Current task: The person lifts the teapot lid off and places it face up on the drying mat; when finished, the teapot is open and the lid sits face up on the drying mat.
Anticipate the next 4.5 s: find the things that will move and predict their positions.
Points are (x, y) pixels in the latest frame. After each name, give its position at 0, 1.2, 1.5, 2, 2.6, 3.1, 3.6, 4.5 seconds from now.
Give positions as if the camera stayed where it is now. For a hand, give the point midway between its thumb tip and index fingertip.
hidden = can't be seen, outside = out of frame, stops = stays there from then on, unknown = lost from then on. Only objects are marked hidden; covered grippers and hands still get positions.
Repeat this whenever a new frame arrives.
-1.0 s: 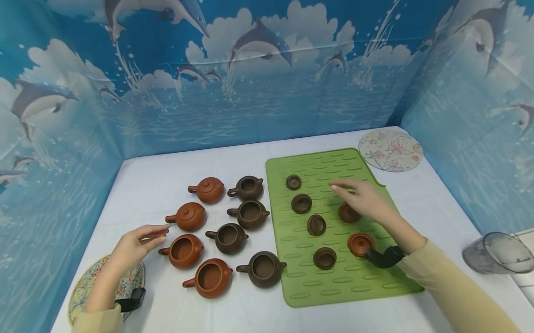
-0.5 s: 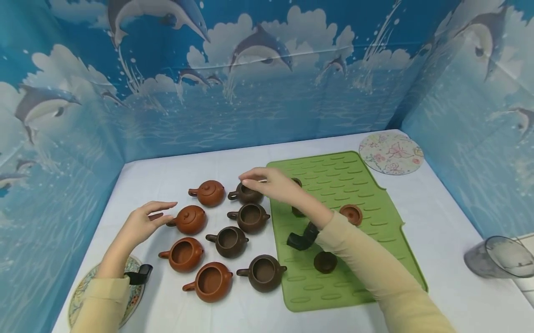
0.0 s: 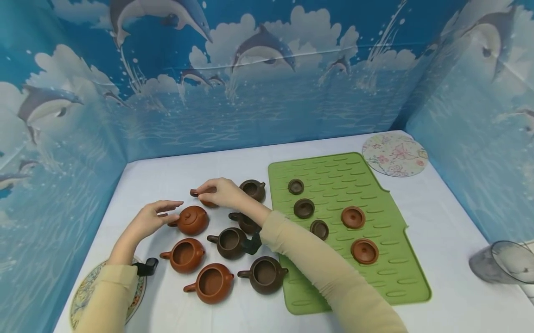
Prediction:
small red clay teapot lid: (191, 216) (189, 216) (189, 216) (192, 212) (265, 194) (327, 177) (337, 188) (332, 198)
right hand: (206, 195) (195, 215) (195, 213) (203, 208) (276, 191) (337, 171) (345, 183) (342, 193)

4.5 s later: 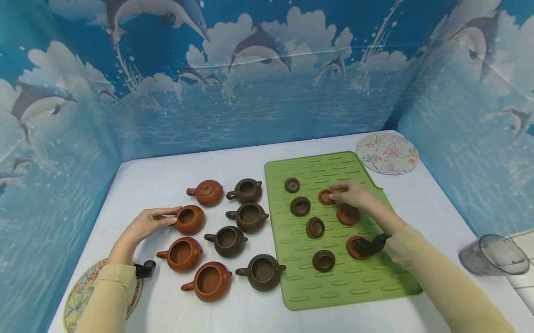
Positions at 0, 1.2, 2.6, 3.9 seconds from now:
small red clay teapot lid: (208, 188) (208, 188) (204, 187) (313, 151)
left hand: (189, 214) (198, 184) (203, 187) (204, 187)
right hand: (337, 191) (242, 178) (211, 185) (325, 145)

